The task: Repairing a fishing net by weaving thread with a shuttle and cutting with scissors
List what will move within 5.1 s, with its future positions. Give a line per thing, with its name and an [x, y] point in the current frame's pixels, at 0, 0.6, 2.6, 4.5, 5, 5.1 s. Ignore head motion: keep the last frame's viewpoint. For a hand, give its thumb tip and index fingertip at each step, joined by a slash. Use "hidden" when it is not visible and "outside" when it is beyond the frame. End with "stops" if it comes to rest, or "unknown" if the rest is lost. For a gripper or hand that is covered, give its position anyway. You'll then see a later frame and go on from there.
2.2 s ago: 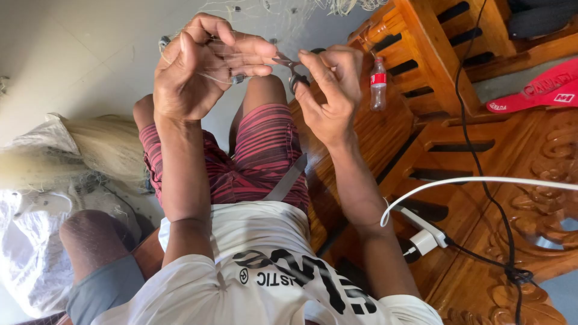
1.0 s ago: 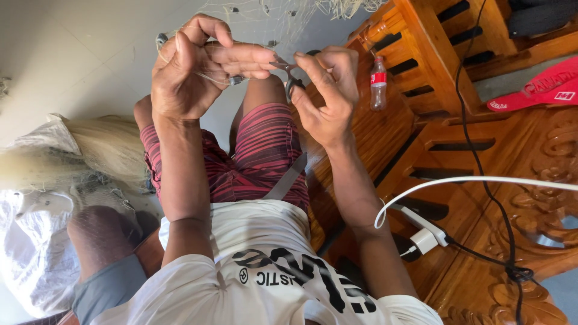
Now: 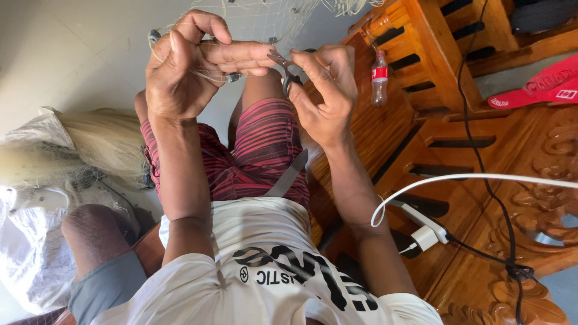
black-handled scissors: [287, 68] [336, 77] [326, 153] stops
yellow netting shuttle: hidden hidden hidden [486, 58] [452, 50] [468, 53]
pale fishing net with weights: [230, 41] [205, 24] hidden outside outside outside
left hand: [176, 42]/[225, 42] outside/[211, 6] unknown
right hand: [290, 77]/[296, 53] [320, 86]/[343, 65] [356, 64]/[365, 51] [483, 57]/[499, 43] [455, 52]/[444, 48] [461, 56]/[453, 53]

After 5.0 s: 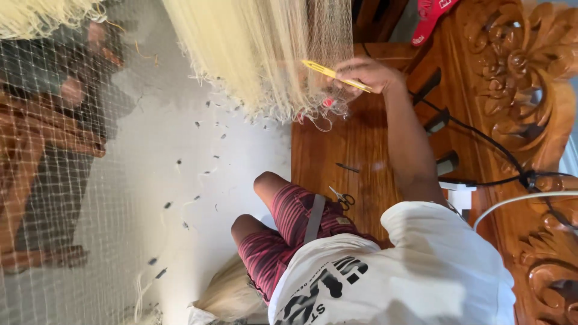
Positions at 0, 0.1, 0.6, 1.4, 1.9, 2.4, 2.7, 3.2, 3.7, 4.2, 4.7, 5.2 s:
yellow netting shuttle: [337, 76] [346, 70] [309, 101] [220, 176] [224, 179] [227, 182] [222, 182] [213, 190] [209, 198] [221, 207] [209, 228] [219, 211]
pale fishing net with weights: [244, 63] [244, 59] [246, 68] [196, 133] [213, 137] [219, 141] [217, 143] [209, 155] [203, 162] [215, 168] [207, 175] [227, 160]
right hand: [340, 76]/[332, 79] [345, 76]/[339, 78] [301, 112]/[303, 101] [207, 188]/[212, 185] [242, 159]/[241, 149] [291, 123]/[288, 119] [303, 125]/[303, 119] [253, 181]/[243, 182] [290, 143]/[286, 135] [261, 171]/[260, 171] [275, 148]/[263, 137] [329, 104]/[332, 99]

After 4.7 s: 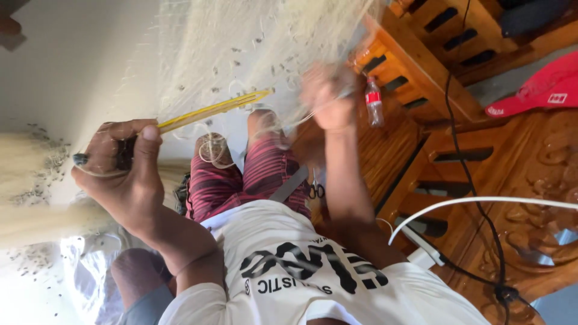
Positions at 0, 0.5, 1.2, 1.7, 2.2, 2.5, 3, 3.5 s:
yellow netting shuttle: [215, 109] [236, 102] [228, 84] [193, 102] [187, 114] [174, 114] [177, 123] [190, 117]
pale fishing net with weights: [253, 54] [292, 56] [285, 58] [219, 65] [197, 70] [194, 66] [202, 59] [216, 48]
left hand: [150, 122]/[151, 130] [164, 108]/[165, 115] [164, 101]/[163, 112] [137, 130]/[137, 144] [123, 147]/[117, 152] [109, 151]/[102, 156] [102, 145]/[102, 153] [121, 124]/[121, 131]
right hand: [326, 90]/[326, 70] [426, 92]/[434, 89] [363, 106]/[364, 105] [326, 99]/[322, 86] [264, 116]/[268, 124] [260, 118]/[264, 114] [293, 108]/[293, 89] [253, 97]/[236, 98]

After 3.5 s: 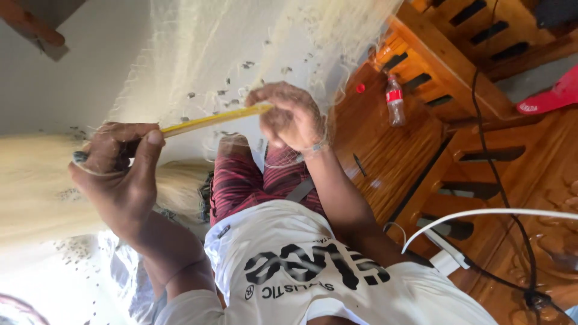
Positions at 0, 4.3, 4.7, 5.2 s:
yellow netting shuttle: [215, 119] [395, 149] stops
pale fishing net with weights: [239, 54] hidden [199, 34] [193, 80]
right hand: [274, 99]/[258, 101] [401, 191]/[419, 186] [368, 138]/[372, 134] [342, 147]/[349, 141]

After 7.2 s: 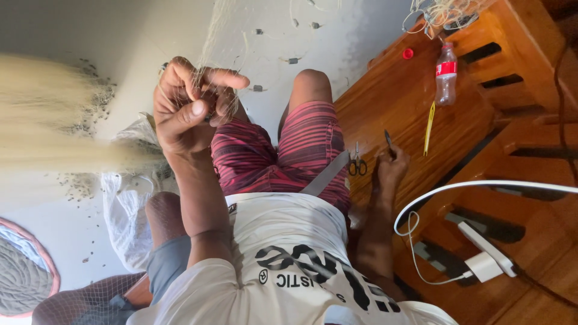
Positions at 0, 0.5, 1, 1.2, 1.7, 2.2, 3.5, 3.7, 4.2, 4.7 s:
black-handled scissors: [357, 162] [357, 162] [357, 162] [357, 162] [357, 162] [357, 162] [358, 151] [359, 147] [353, 151] [356, 146]
pale fishing net with weights: [217, 45] [185, 33] [172, 28] [183, 38] [204, 43] [205, 69] [173, 50] [172, 47] [177, 47] [189, 54]
left hand: [205, 105]/[193, 98] [179, 79]/[173, 77] [180, 77]/[166, 84] [186, 78]/[173, 84] [194, 83]/[184, 85] [182, 90]/[185, 66] [163, 77]/[166, 76] [167, 77]/[163, 84] [177, 86]/[171, 91] [189, 91]/[178, 96]
right hand: [385, 155]/[389, 147] [392, 154]/[397, 146] [387, 151]/[391, 144] [382, 148]/[387, 141] [387, 149]/[387, 140] [384, 149]/[383, 144] [356, 152]/[360, 154] [357, 155]/[360, 152] [350, 149]/[353, 153] [356, 147]/[359, 146]

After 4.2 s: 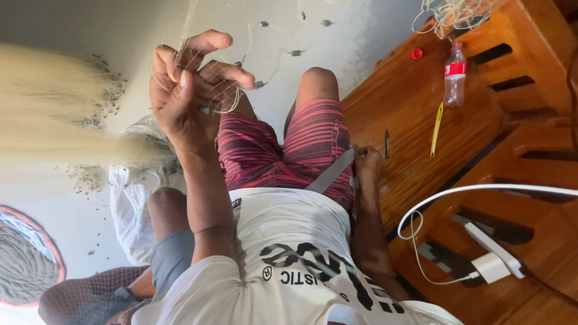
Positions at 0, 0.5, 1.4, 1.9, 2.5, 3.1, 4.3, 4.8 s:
black-handled scissors: [359, 151] [362, 146] [368, 140] [315, 157] [306, 122] [295, 122] [294, 120] [306, 126]
pale fishing net with weights: [190, 36] [201, 43] [203, 42] [230, 50] [242, 58] [252, 57] [263, 54] [249, 54]
left hand: [189, 74]/[182, 79] [200, 79]/[188, 85] [201, 85]/[188, 91] [222, 96]/[211, 101] [231, 112]/[215, 112] [234, 115]/[224, 117] [244, 117]/[233, 116] [233, 112]/[224, 111]
right hand: [355, 149]/[358, 153] [362, 147]/[365, 147] [368, 149]/[372, 141] [321, 166]/[314, 134] [306, 134]/[316, 118] [287, 136]/[308, 117] [288, 132]/[306, 116] [304, 141]/[317, 120]

